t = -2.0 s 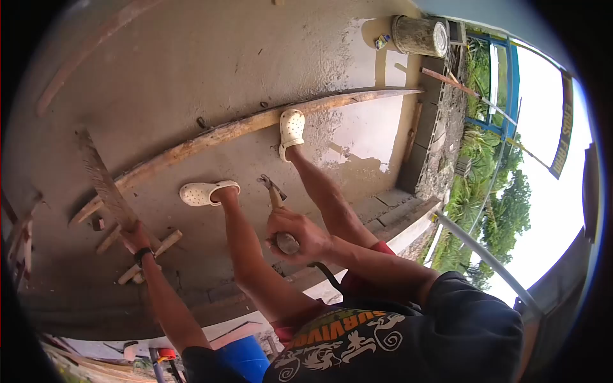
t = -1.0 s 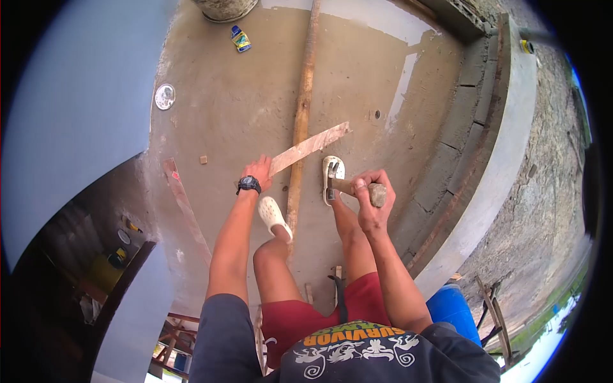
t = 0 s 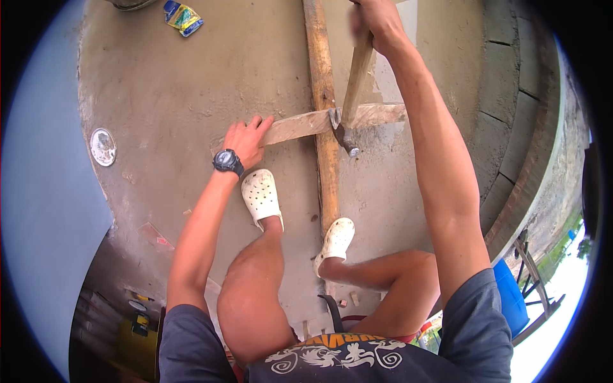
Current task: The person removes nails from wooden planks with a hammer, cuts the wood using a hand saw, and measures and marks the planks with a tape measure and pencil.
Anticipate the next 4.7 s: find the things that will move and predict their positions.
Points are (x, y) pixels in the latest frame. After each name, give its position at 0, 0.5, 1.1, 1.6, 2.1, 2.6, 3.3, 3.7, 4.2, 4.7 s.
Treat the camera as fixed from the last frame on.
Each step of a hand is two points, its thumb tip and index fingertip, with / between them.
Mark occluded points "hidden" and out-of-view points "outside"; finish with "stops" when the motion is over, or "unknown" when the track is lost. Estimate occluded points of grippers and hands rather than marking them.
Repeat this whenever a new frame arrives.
claw hammer with wooden handle: (357, 77) (341, 59) (336, 55) (336, 41) (338, 40) (340, 38) (342, 31) (346, 52) (346, 54) (339, 52)
long weathered wooden beam: (326, 129) (326, 129) (326, 129) (338, 106) (340, 101) (338, 102) (340, 95) (332, 87) (324, 97) (324, 97)
left hand: (256, 147)/(269, 118) (257, 147)/(267, 120) (275, 145)/(276, 115) (364, 95)/(337, 87) (350, 94)/(338, 90) (349, 91)/(334, 85) (348, 92)/(331, 87) (328, 106)/(310, 89) (306, 134)/(310, 109) (309, 132)/(309, 103)
right hand: outside/(353, 8) outside (321, 12)/(325, 13) (322, 18)/(326, 23) (321, 14)/(324, 23) (322, 12)/(326, 24) (328, 17)/(328, 25) (331, 49)/(335, 55) (332, 68)/(337, 71) (328, 70)/(333, 75)

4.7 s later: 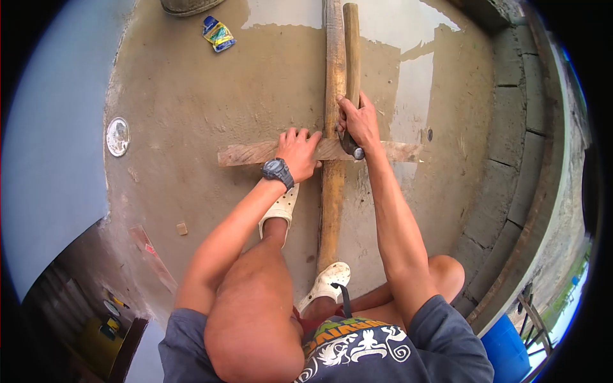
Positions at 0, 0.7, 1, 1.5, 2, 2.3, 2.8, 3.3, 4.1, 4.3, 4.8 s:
claw hammer with wooden handle: (352, 81) (358, 64) (357, 58) (356, 56) (356, 56) (359, 59) (354, 52) (351, 52) (354, 41) (352, 45) (385, 75)
short flat wooden plank: (323, 149) (312, 142) stops
long weathered wooden beam: (334, 123) (351, 121) (349, 118) (350, 121) (346, 117) (347, 128) (343, 116) (343, 117) (346, 117) (343, 125) (355, 136)
left hand: (317, 160)/(320, 131) (358, 128)/(346, 123) (360, 117)/(343, 119) (360, 117)/(347, 119) (355, 119)/(346, 121) (358, 121)/(351, 123) (352, 121)/(346, 123) (350, 119)/(341, 118) (360, 118)/(340, 115) (361, 122)/(342, 118) (362, 135)/(344, 128)
right hand: (340, 98)/(345, 104) (351, 58)/(350, 76) (340, 47)/(345, 65) (342, 52)/(345, 62) (340, 55)/(341, 66) (346, 52)/(349, 64) (338, 54)/(342, 64) (336, 55)/(336, 64) (343, 29)/(343, 42) (345, 38)/(346, 42) (365, 60)/(364, 71)

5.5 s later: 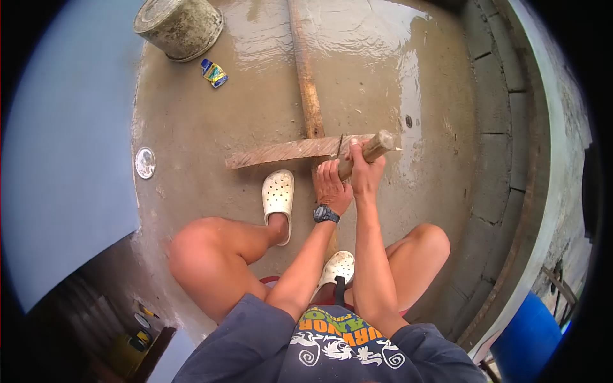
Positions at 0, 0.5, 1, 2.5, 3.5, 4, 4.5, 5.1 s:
claw hammer with wooden handle: (357, 160) (370, 214) (329, 297) (347, 365) (462, 338) (454, 338) stops
short flat wooden plank: (308, 148) (308, 148) (319, 136) (439, 296) stops
long weathered wooden beam: (318, 148) (290, 172) (290, 172) (302, 249) (333, 320) (331, 330) (340, 350) outside
left hand: (344, 177)/(334, 157) (345, 208)/(366, 160) (326, 177)/(345, 136) (331, 282)/(343, 278) (373, 365)/(375, 347) (373, 369)/(378, 351) (379, 372)/(385, 358) outside
right hand: (354, 139)/(355, 146) (418, 197)/(414, 207) (357, 326)/(363, 326) outside (457, 369)/(461, 368) (454, 366)/(464, 362) outside outside

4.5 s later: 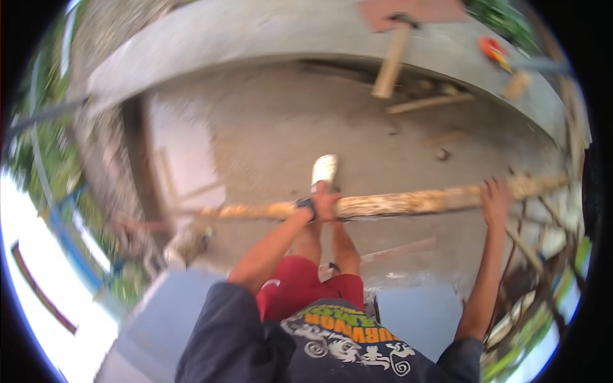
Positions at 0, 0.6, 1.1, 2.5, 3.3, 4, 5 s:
long weathered wooden beam: (369, 206) (451, 215) (401, 246) (494, 100) (548, 171) (533, 162) (526, 134)
left hand: (333, 221)/(338, 200) (342, 245)/(353, 210) (358, 266)/(380, 244) (447, 24)/(458, 26) (533, 217)/(519, 218) (502, 216)/(512, 207) (488, 223)/(486, 213)
right hand: (484, 190)/(488, 183) (506, 268)/(515, 259) (467, 330)/(491, 322) (496, 162)/(504, 157) (516, 227)/(517, 218) (460, 297)/(454, 293) (553, 287)/(555, 278)

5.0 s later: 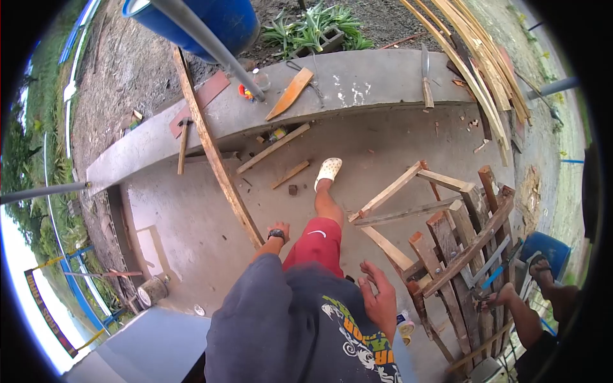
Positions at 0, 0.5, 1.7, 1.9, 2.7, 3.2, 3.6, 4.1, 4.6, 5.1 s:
tan wooden strip: hidden hidden (529, 65) (537, 67) (533, 53) stops
left hand: (289, 234)/(287, 227) (299, 113)/(292, 111) (505, 84)/(506, 79) (494, 78)/(494, 71) (490, 80)/(488, 68) stops
right hand: (363, 278)/(367, 262) (432, 96)/(435, 96) (526, 107)/(526, 106) (535, 105)/(537, 104) (501, 64)/(500, 63) (504, 64)/(507, 62) (517, 93)/(521, 90) (517, 86)/(520, 86) (509, 87)/(510, 88) (516, 75)/(517, 77)

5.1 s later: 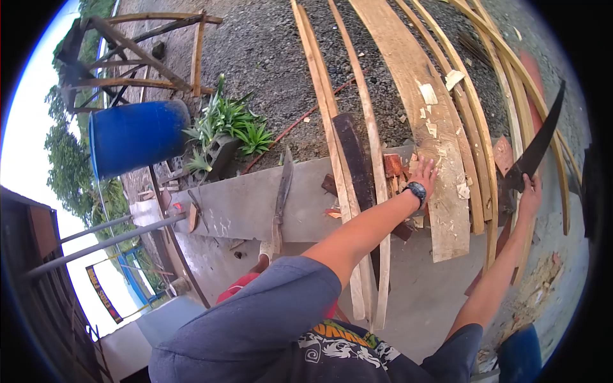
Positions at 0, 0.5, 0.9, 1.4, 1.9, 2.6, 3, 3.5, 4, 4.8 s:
hand saw with dark handle: (536, 148) (343, 181) (188, 253) (143, 270) (151, 292) (151, 283) (159, 282) (166, 280) (177, 287) (183, 298)
left hand: (420, 203)/(434, 168) (298, 270)/(302, 254) (207, 271)/(213, 251) (144, 274)/(148, 269) (154, 290)/(157, 288) (174, 298)/(176, 298) (195, 320)/(199, 320) (192, 322)/(196, 323) (184, 318)/(187, 320) (159, 295)/(162, 294)
right hand: (525, 175)/(528, 176) (387, 234)/(398, 228) (215, 278)/(216, 275) (151, 272)/(149, 266) (157, 294)/(151, 283) (162, 292)/(166, 291) (169, 291)/(173, 288) (175, 288)/(183, 286) (185, 294)/(194, 294) (192, 300)/(198, 306)

